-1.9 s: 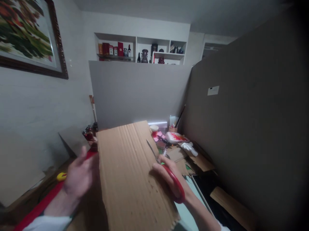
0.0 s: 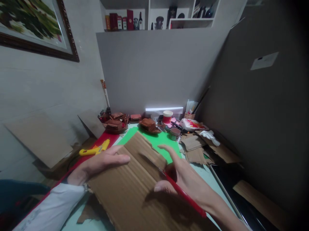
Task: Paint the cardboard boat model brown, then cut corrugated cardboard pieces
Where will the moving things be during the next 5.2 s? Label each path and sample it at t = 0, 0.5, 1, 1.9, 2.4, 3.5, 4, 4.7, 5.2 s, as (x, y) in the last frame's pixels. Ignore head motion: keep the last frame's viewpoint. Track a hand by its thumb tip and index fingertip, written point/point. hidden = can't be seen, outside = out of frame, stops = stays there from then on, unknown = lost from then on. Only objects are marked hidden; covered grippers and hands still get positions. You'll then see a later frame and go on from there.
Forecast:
rectangular corrugated cardboard sheet: (138, 192) (134, 193) (132, 203) (131, 197) (134, 200) (135, 210) (137, 209) (145, 203) (145, 203)
red-handled scissors: (168, 177) (164, 176) (162, 180) (159, 181) (159, 180) (162, 184) (159, 179) (144, 162) (138, 158)
long narrow cardboard strip: hidden hidden hidden hidden hidden (166, 166) (197, 177) stops
left hand: (132, 156)/(138, 148) (128, 157)/(136, 149) (129, 162)/(139, 148) (133, 172)/(143, 160) (134, 169)/(143, 155) (141, 176)/(150, 165) (140, 170)/(148, 160) (150, 160)/(149, 160) (139, 151)/(137, 152)
right hand: (152, 184)/(159, 153) (147, 179)/(150, 148) (141, 189)/(150, 146) (140, 188)/(149, 147) (145, 189)/(151, 156) (153, 196)/(168, 197) (147, 176)/(164, 188) (151, 176)/(146, 165) (165, 173)/(156, 163)

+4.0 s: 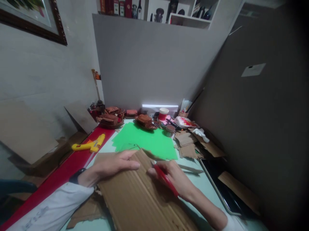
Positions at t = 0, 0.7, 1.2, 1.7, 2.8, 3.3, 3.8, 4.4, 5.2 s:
rectangular corrugated cardboard sheet: (139, 200) (147, 194) (147, 194) (147, 194) (147, 194) (147, 194) (147, 194) (158, 218) (158, 207)
red-handled scissors: (159, 172) (145, 157) (138, 153) (143, 156) (138, 155) (138, 158) (140, 159) (167, 147) (191, 145)
long narrow cardboard strip: (189, 169) (189, 169) (189, 169) (189, 169) (182, 172) (211, 194) outside hidden hidden
left hand: (141, 164)/(148, 155) (151, 155)/(149, 155) (140, 146)/(137, 148) (147, 151)/(140, 150) (141, 149)/(134, 155) (140, 153)/(136, 158) (143, 153)/(137, 158) (162, 202)/(166, 180) (172, 181)/(167, 179)
right hand: (148, 170)/(164, 180) (151, 169)/(146, 160) (169, 166)/(163, 157) (173, 164)/(176, 176) (168, 169)/(165, 169) unknown

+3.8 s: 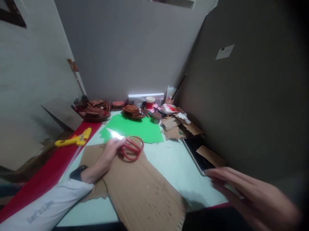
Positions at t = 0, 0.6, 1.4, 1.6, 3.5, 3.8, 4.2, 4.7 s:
rectangular corrugated cardboard sheet: (141, 192) (143, 187) (141, 178) (137, 160) (141, 121) (129, 126) (108, 116) (105, 115)
red-handled scissors: (127, 144) (151, 131) (171, 126) (174, 128) (181, 126) (173, 125) (159, 131) (153, 138)
left hand: (129, 139)/(124, 145) (146, 175)/(150, 158) (153, 156)/(149, 156) (142, 129)/(136, 133) unknown
right hand: (201, 183)/(191, 173) (150, 139)/(151, 134) (166, 128)/(165, 125) (169, 128)/(164, 126) (173, 124)/(175, 124) (166, 123)/(166, 121) (154, 127)/(153, 128) (146, 141)/(146, 141)

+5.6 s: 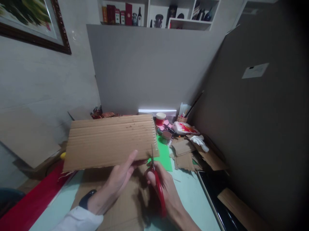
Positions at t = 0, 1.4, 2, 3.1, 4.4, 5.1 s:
rectangular corrugated cardboard sheet: (112, 141) (108, 143) (110, 144) (113, 145) (112, 147) (113, 150)
red-handled scissors: (155, 175) (154, 172) (153, 170) (156, 170) (158, 172) (156, 168)
left hand: (137, 149)/(141, 150) (140, 151)/(145, 153) (141, 153)/(144, 152) (143, 156)/(144, 158) (144, 159)/(146, 161) (145, 160)/(149, 161)
right hand: (148, 171)/(149, 176) (145, 164)/(147, 172) (147, 162)/(147, 172) (147, 160)/(149, 161) (148, 162)/(149, 179) (146, 158)/(147, 173)

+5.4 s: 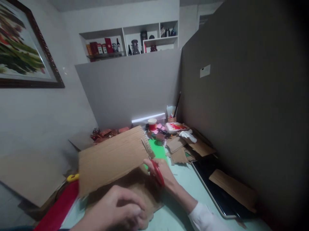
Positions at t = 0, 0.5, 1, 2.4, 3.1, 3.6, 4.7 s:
rectangular corrugated cardboard sheet: (112, 158) (95, 190) (96, 201) (101, 210) (106, 215) hidden (109, 218)
red-handled scissors: (154, 166) (150, 171) (149, 178) (147, 186) (148, 187) (148, 185) (146, 185)
short ragged cardboard offcut: (149, 148) (139, 152) (139, 163) (139, 168) (139, 168) hidden (139, 169)
left hand: (143, 202)/(144, 207) (122, 148)/(122, 148) (123, 163)/(125, 163) (127, 172)/(128, 169) (132, 178)/(133, 173) unknown
right hand: (143, 159)/(150, 173) (137, 171)/(151, 179) (135, 181)/(143, 186) (132, 186)/(145, 186) (131, 188)/(141, 186) (131, 189)/(145, 186) (132, 187)/(149, 187)

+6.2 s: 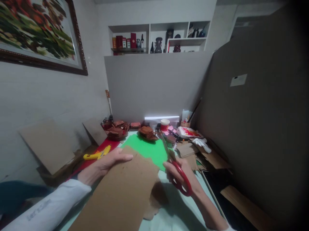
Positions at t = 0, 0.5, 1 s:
rectangular corrugated cardboard sheet: (123, 196) (138, 187) (144, 183)
red-handled scissors: (174, 164) (200, 180) (238, 205)
left hand: (135, 157)/(137, 157) (133, 145)/(137, 145) (132, 144)/(136, 143)

